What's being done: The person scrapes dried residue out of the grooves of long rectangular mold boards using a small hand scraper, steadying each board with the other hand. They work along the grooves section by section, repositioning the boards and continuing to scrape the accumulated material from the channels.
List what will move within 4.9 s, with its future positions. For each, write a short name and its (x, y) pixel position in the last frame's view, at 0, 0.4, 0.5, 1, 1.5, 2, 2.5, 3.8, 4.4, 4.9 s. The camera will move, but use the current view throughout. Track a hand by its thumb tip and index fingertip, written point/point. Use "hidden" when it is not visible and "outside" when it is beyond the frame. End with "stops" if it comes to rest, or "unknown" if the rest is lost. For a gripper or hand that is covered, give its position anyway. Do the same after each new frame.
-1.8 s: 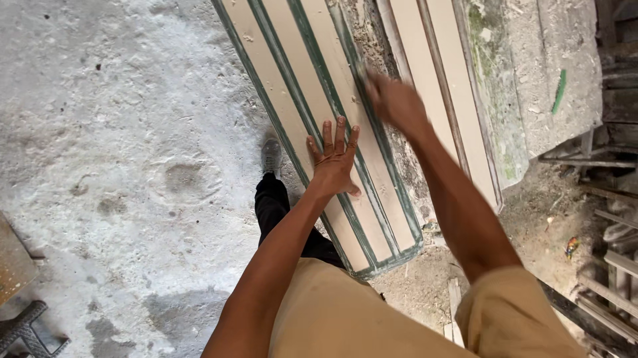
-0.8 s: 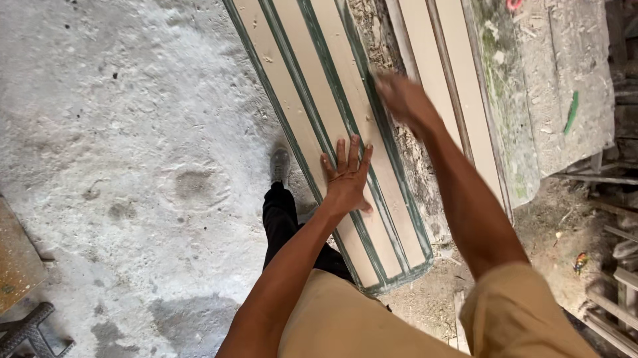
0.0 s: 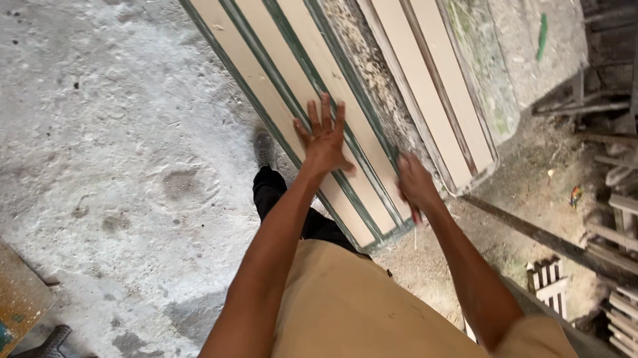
small hand scraper with red handle: (409, 194) (418, 223) (421, 222) (391, 144) (429, 184) (411, 267) (402, 238) (399, 216) (349, 119) (340, 118)
left hand: (352, 175)/(340, 102) (349, 169)/(322, 107) (349, 167)/(318, 110) (351, 165)/(321, 107) (348, 166)/(319, 108) (344, 166)/(315, 111) (344, 168)/(321, 109) stops
right hand: (402, 156)/(398, 151) (420, 233)/(422, 219) (417, 231)/(421, 217) (392, 154)/(391, 142) (436, 164)/(428, 162) (414, 238)/(409, 240) (400, 248)/(403, 230) (398, 219)/(399, 204) (346, 132)/(348, 122) (336, 123)/(341, 114)

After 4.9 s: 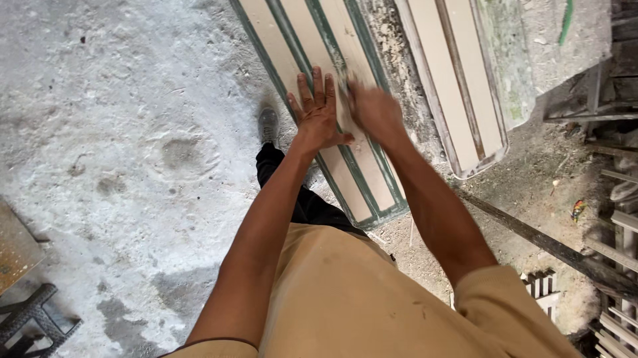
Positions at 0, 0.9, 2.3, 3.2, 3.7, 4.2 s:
small hand scraper with red handle: (349, 87) (319, 13) (390, 191) (375, 127) (373, 124) (399, 202)
right hand: (344, 92)/(350, 84) (318, 22)/(324, 24) (387, 193)/(392, 182) (370, 136)/(374, 125) (371, 135)/(376, 124) (398, 208)/(400, 198)

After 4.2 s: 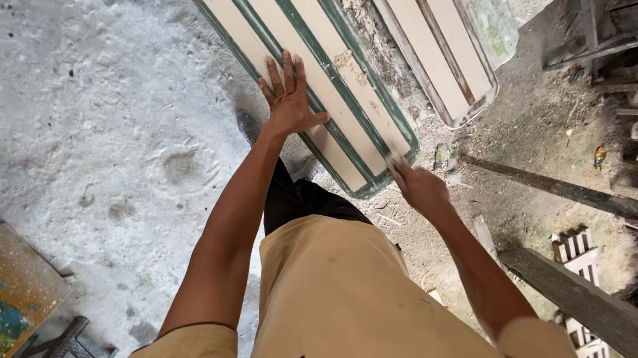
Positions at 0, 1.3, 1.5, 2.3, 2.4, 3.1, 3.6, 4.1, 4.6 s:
small hand scraper with red handle: (395, 165) (421, 198) (426, 211) (388, 201) (404, 225) (367, 164) (290, 70) (275, 35) (300, 64)
left hand: (330, 114)/(297, 54) (343, 119)/(307, 66) (343, 120)/(306, 65) (335, 127)/(302, 69) (335, 127)/(303, 69) (344, 158)/(340, 146) (284, 86)/(252, 50) (288, 86)/(243, 41) (273, 69)/(229, 11)
right hand: (394, 171)/(397, 162) (420, 196)/(418, 198) (424, 189)/(417, 196) (389, 212)/(391, 205) (399, 217)/(401, 207) (371, 177)/(378, 158) (300, 85)/(297, 70) (276, 39)/(275, 27) (295, 75)/(300, 60)

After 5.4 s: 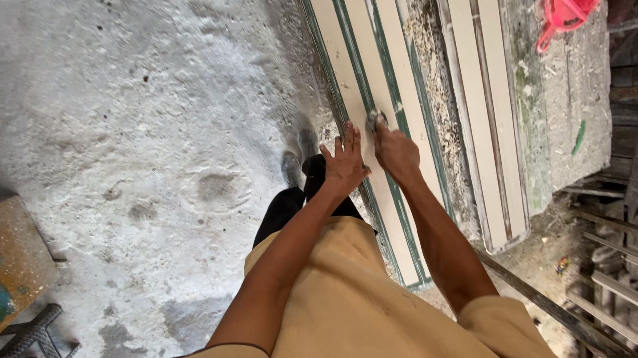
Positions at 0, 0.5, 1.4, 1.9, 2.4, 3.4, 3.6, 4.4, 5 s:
small hand scraper with red handle: (377, 122) (369, 108) (343, 31) (393, 88) (369, 2) outside outside (377, 70) (411, 131)
left hand: (370, 172)/(355, 128) (341, 155)/(347, 124) (316, 53)/(300, 15) (334, 34)/outside (329, 17)/outside (332, 12)/outside (332, 12)/outside (326, 21)/outside (341, 31)/outside
right hand: (374, 132)/(377, 117) (366, 110)/(369, 99) (341, 38)/(343, 23) (384, 93)/(389, 84) (366, 15)/(366, 9) outside outside (378, 79)/(379, 79) (409, 138)/(417, 130)

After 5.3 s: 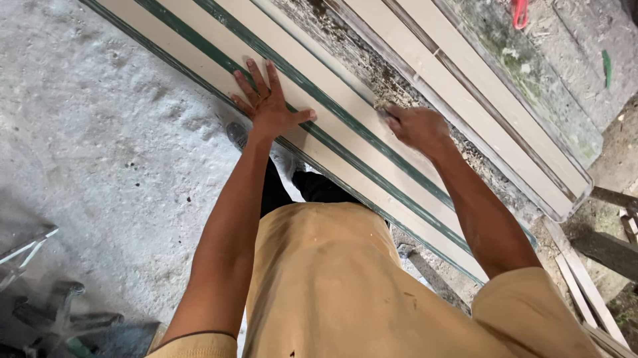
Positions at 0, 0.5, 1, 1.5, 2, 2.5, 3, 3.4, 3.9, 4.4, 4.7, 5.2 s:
small hand scraper with red handle: (386, 112) (392, 117) (409, 126) (294, 16) (406, 127) (339, 60) (337, 71) (401, 125) (321, 48) (353, 72) (275, 8) (340, 59)
left hand: (318, 115)/(269, 58) (319, 116)/(269, 58) (318, 119)/(269, 63) (319, 117)/(270, 62) (319, 120)/(271, 65) (317, 118)/(269, 62) (318, 119)/(269, 63) (319, 119)/(271, 66) (320, 116)/(272, 62) (320, 116)/(273, 62) (321, 112)/(275, 61) (278, 68)/(214, 11)
right hand: (389, 121)/(389, 108) (385, 120)/(385, 107) (396, 123)/(394, 112) (283, 21)/(285, 13) (402, 132)/(401, 118) (337, 67)/(337, 52) (338, 81)/(338, 74) (393, 127)/(392, 114) (317, 53)/(318, 46) (341, 76)/(343, 62) (270, 8)/(271, 2) (327, 60)/(329, 48)

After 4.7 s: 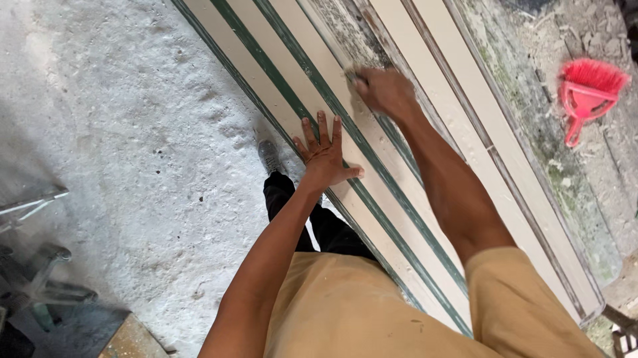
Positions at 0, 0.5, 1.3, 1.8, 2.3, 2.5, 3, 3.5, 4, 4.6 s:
small hand scraper with red handle: (356, 79) (400, 136) (390, 124) (346, 46) (358, 82) (343, 52) (373, 100) (365, 95) outside outside
left hand: (365, 173)/(337, 117) (339, 125)/(299, 64) (342, 127)/(302, 64) (343, 125)/(302, 62) (343, 128)/(302, 66) (343, 129)/(303, 67) (345, 129)/(304, 68) (316, 76)/(268, 9) (311, 76)/(264, 15) (312, 78)/(265, 20)
right hand: (353, 79)/(353, 71) (389, 135)/(392, 122) (384, 130)/(388, 117) (338, 47)/(343, 39) (353, 87)/(359, 75) (338, 62)/(343, 51) (364, 101)/(369, 91) (353, 94)/(359, 79) outside outside

